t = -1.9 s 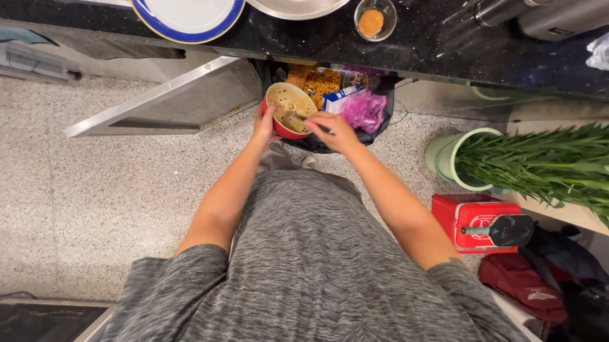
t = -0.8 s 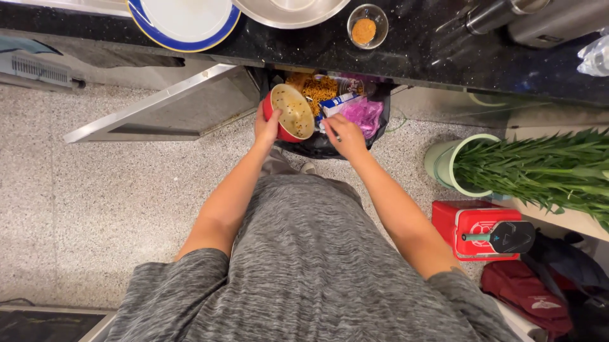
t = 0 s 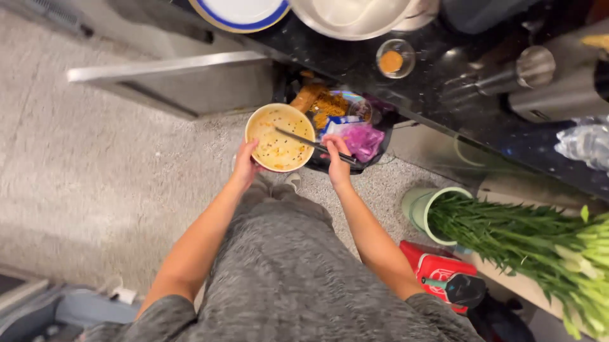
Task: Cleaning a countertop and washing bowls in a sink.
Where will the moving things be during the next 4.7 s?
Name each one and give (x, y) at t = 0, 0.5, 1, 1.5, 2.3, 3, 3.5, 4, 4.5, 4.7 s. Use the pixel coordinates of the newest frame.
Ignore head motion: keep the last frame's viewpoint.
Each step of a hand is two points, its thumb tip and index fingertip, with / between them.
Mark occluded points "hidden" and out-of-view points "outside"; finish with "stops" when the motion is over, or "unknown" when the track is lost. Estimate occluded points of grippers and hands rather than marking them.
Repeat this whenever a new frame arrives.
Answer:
red bowl with cream interior: (280, 138) (188, 93) outside outside outside hidden hidden hidden hidden hidden
pair of black chopsticks: (314, 144) (217, 100) outside outside outside hidden hidden hidden hidden hidden
left hand: (254, 140)/(255, 130) (151, 104)/(149, 92) outside outside outside outside (272, 122)/(275, 130) (302, 149)/(302, 151) (320, 141)/(319, 139) (319, 132)/(321, 133)
right hand: (330, 141)/(325, 139) (230, 97)/(234, 76) outside outside outside outside (333, 169)/(325, 165) (348, 171)/(341, 170) (357, 156)/(353, 152) (355, 148)/(349, 144)

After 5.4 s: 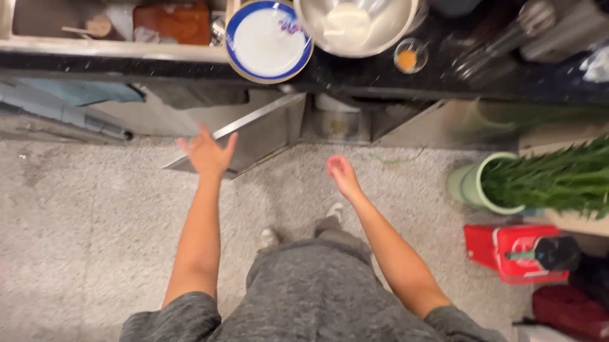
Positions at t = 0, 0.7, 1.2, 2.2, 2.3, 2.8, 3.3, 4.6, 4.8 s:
stainless steel cabinet door: (247, 138) (337, 15) stops
left hand: (235, 132)/(197, 122) (183, 104)/(197, 108) (154, 19)/(167, 23) outside outside outside outside outside outside
right hand: (329, 163)/(329, 159) (206, 107)/(204, 111) (186, 26)/(186, 27) outside outside outside outside outside outside

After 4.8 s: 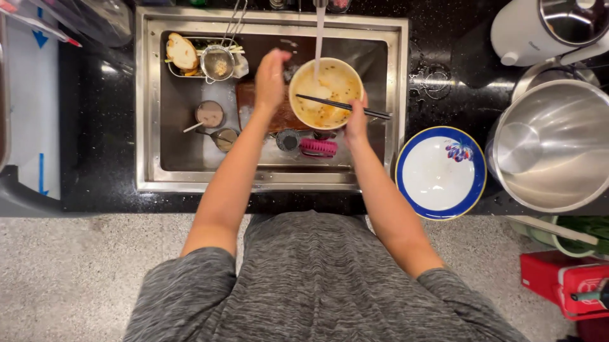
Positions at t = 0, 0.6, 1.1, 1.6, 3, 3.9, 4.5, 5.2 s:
red bowl with cream interior: (326, 93) (300, 101) (296, 109) (338, 107) (215, 98) (167, 122) (169, 115) (305, 93)
pair of black chopsticks: (343, 105) (330, 104) (316, 78) (419, 96) (321, 157) stops
left hand: (282, 55)/(289, 57) (280, 113)/(278, 102) (272, 104)/(275, 100) (314, 89)/(331, 96) (206, 123)/(191, 105) (152, 146)/(150, 134) (155, 141)/(151, 128) (281, 96)/(278, 86)
right hand: (352, 101)/(355, 83) (341, 84)/(332, 77) (320, 48)/(314, 66) (438, 85)/(415, 89) (300, 125)/(298, 121) (220, 51)/(220, 44) (197, 46)/(197, 40) outside

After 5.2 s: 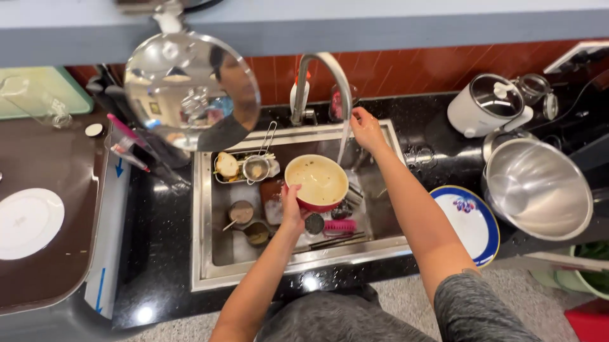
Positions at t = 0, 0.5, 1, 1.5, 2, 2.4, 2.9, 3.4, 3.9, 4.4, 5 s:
red bowl with cream interior: (316, 182) (318, 172) (327, 174) (337, 194) (307, 172) (301, 176) (305, 172) (305, 176) (316, 182) (311, 178) (322, 186)
red scrubbing cloth: (340, 103) (335, 87) (347, 72) (337, 201) (303, 200) (304, 197) (304, 205) (304, 209) (303, 197) (312, 201) (322, 212)
left hand: (297, 186)/(292, 180) (302, 177)/(294, 174) (308, 178)/(301, 173) (322, 190)/(311, 178) (294, 182)/(280, 167) (283, 182)/(276, 169) (291, 187)/(276, 171) (290, 189)/(278, 177) (294, 186)/(293, 175) (293, 184)/(288, 169) (296, 178)/(299, 169)
right hand: (347, 116)/(348, 115) (322, 84)/(333, 101) (348, 71)/(345, 79) (334, 205)/(334, 199) (310, 202)/(302, 188) (311, 216)/(300, 197) (306, 206)/(299, 199) (306, 209)/(301, 204) (304, 204)/(294, 195) (321, 203)/(320, 201) (328, 209)/(315, 210)

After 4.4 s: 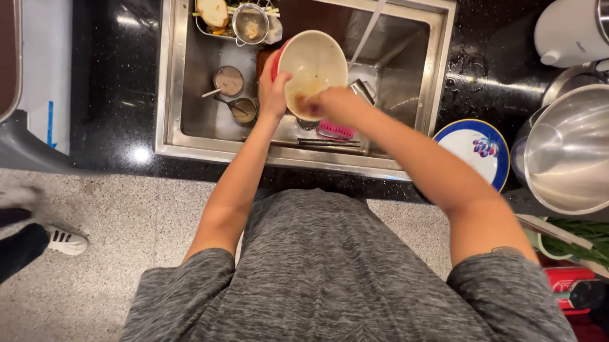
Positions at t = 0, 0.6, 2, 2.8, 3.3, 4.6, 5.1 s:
red bowl with cream interior: (311, 74) (322, 88) (328, 94) (328, 93) (320, 90) (329, 91) (323, 91)
red scrubbing cloth: (306, 105) (314, 122) (319, 125) (338, 83) (341, 86) (344, 75) (332, 117)
left hand: (287, 77)/(284, 54) (292, 70)/(299, 58) (302, 83)/(304, 67) (310, 75)/(309, 64) (307, 69)/(305, 57) (304, 81)/(306, 60) (301, 83)/(301, 60)
right hand: (316, 109)/(315, 106) (322, 119)/(307, 117) (322, 130)/(318, 133) (343, 96)/(332, 91) (346, 101)/(342, 96) (358, 90)/(346, 69) (338, 123)/(328, 111)

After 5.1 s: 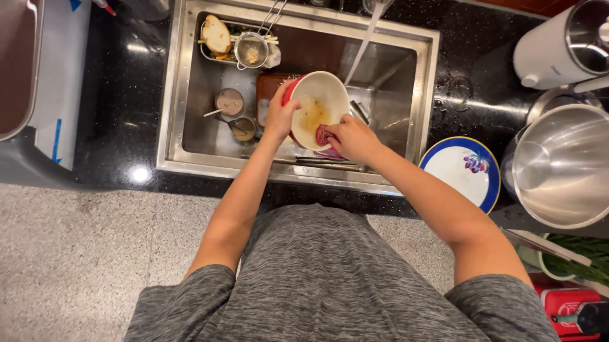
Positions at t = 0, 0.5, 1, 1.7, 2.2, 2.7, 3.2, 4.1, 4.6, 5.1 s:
red bowl with cream interior: (317, 110) (327, 123) (320, 102) (343, 103) (307, 81) (327, 67) (375, 71) (351, 96) (367, 85) (315, 66)
red scrubbing cloth: (325, 135) (309, 112) (352, 111) (385, 38) (326, 23) (379, 74) (389, 111) (379, 116) (399, 109) (360, 88)
left hand: (295, 103)/(296, 82) (303, 108)/(308, 92) (303, 87)/(306, 71) (341, 90)/(358, 77) (277, 87)/(283, 58) (294, 55)/(310, 27) (378, 44)/(375, 37) (361, 51)/(356, 53) (338, 41)/(330, 69) (317, 92)/(316, 86)
right hand: (331, 140)/(321, 129) (319, 127)/(307, 125) (355, 115)/(348, 106) (387, 30)/(386, 22) (304, 24)/(320, 26) (376, 55)/(370, 74) (391, 92)/(388, 88) (375, 109)/(378, 105) (390, 102)/(395, 97) (352, 77)/(354, 70)

